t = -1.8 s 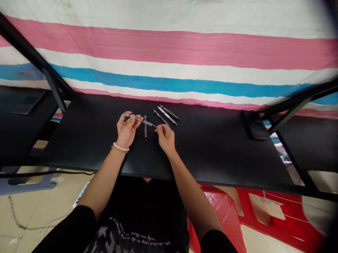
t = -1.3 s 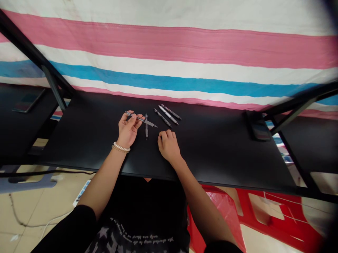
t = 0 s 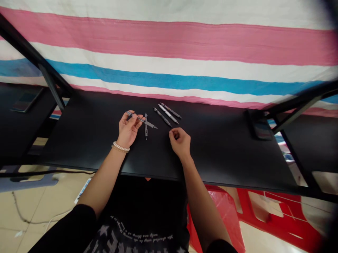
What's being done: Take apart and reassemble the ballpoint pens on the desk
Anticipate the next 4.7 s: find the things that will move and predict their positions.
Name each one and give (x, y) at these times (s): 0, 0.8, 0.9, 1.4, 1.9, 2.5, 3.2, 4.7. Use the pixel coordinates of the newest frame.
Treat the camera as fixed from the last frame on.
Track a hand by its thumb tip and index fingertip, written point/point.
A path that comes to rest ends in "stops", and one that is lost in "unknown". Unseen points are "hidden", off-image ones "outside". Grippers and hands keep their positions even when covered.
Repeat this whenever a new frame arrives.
right hand: (171, 132)/(170, 133) (149, 120)/(148, 120) (150, 120)/(148, 119) (153, 122)/(152, 122) (154, 121)/(153, 118) (154, 121)/(152, 119) (150, 123)/(152, 122) (153, 121)/(153, 133)

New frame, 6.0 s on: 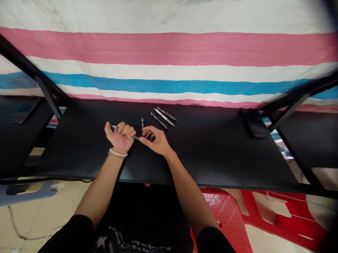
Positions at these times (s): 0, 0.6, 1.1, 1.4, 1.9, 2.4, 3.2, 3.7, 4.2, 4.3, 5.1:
clear pen with grey grip: (127, 134) (152, 121) (152, 121) (149, 121) stops
left hand: (107, 120)/(117, 133) (143, 126)/(144, 124) (146, 133)/(147, 131) (146, 127)/(143, 121) (138, 121)/(138, 120) (138, 120)/(138, 121) (135, 119)/(136, 120) (130, 117)/(131, 120) (136, 119)/(136, 120) stops
right hand: (139, 138)/(141, 132) (156, 127)/(156, 126) (154, 128)/(153, 126) (145, 131)/(146, 129) (148, 129)/(145, 127) (149, 128)/(147, 127) (149, 128)/(145, 126) (150, 127)/(150, 124) (145, 130)/(148, 124) (147, 129)/(147, 129) (149, 128)/(148, 130)

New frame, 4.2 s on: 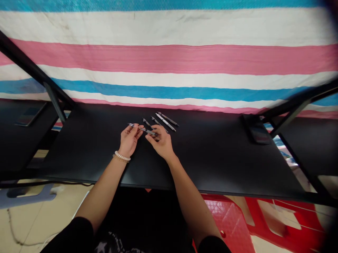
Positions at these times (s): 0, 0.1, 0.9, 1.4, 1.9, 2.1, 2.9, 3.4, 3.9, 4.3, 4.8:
clear pen with grey grip: (143, 129) (142, 129) (142, 129) (144, 130) (147, 131) (150, 132) (155, 130) (155, 130) (156, 129) (156, 128) (152, 128)
left hand: (138, 124)/(138, 125) (137, 123)/(137, 125) (137, 124)/(137, 125) (139, 124)/(138, 126) (142, 127)/(140, 124) (144, 127)/(144, 126) (143, 127)/(145, 124) (143, 127)/(146, 124) (143, 127)/(148, 126) (146, 129)/(148, 125) (138, 123)/(141, 126)
right hand: (147, 135)/(150, 129) (149, 134)/(149, 133) (151, 133)/(149, 135) (150, 132)/(149, 135) (152, 131)/(151, 130) (153, 130)/(152, 130) (159, 128)/(157, 130) (161, 127)/(158, 129) stops

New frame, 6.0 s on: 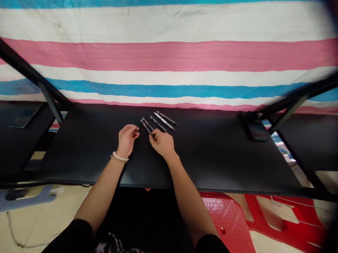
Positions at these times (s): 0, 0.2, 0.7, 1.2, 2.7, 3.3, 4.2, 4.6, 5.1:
clear pen with grey grip: (149, 126) (149, 126) (151, 124) (152, 123) (148, 127) (144, 129) (143, 130) (144, 131) (149, 131)
white pen: (164, 121) (164, 121) (160, 118) (158, 120) (146, 131) (142, 147) (142, 147) (143, 152) (147, 151)
left hand: (136, 127)/(135, 128) (138, 127)/(135, 130) (139, 128)/(138, 130) (140, 128)/(139, 131) (140, 130)/(138, 127) (143, 129)/(138, 121) (134, 127)/(134, 123) (140, 151)/(140, 144) (154, 171)/(146, 142)
right hand: (150, 136)/(151, 136) (150, 135)/(152, 135) (152, 130)/(162, 117) (154, 128)/(163, 118) (150, 135)/(151, 129) (143, 141)/(143, 132) (142, 138)/(141, 131) (142, 140)/(136, 134) (144, 137)/(142, 135)

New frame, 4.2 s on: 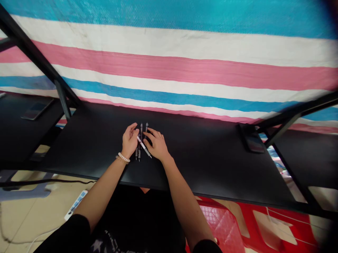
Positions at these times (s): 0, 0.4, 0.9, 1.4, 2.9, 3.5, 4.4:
clear pen with grey grip: (146, 131) (145, 132) (149, 132) (149, 134) (153, 137) stops
white pen: (144, 147) (144, 151) (147, 151) (146, 143) (148, 136) stops
left hand: (137, 128)/(137, 124) (142, 151)/(142, 144) (153, 172)/(148, 144) (149, 157)/(146, 139) (148, 153)/(148, 136) (148, 152)/(148, 138) unknown
right hand: (144, 140)/(143, 133) (143, 141)/(139, 135) (146, 138)/(144, 137) (149, 141)/(146, 138) (152, 138)/(151, 134) (152, 140)/(150, 136) (151, 138)/(153, 137)

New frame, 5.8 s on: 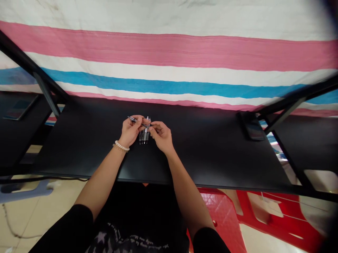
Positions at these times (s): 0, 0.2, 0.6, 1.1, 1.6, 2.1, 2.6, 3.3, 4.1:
left hand: (143, 118)/(144, 118) (143, 117)/(145, 120) (141, 116)/(143, 120) (142, 117)/(141, 119) (142, 117)/(140, 119) (136, 113)/(136, 117) (143, 118)/(142, 119) stops
right hand: (150, 128)/(149, 127) (152, 125)/(149, 132) (154, 124)/(151, 123) (152, 127)/(151, 124) (150, 128)/(151, 123) (156, 124)/(156, 122) (151, 126)/(151, 125) (153, 125)/(152, 127) (152, 126)/(153, 136)

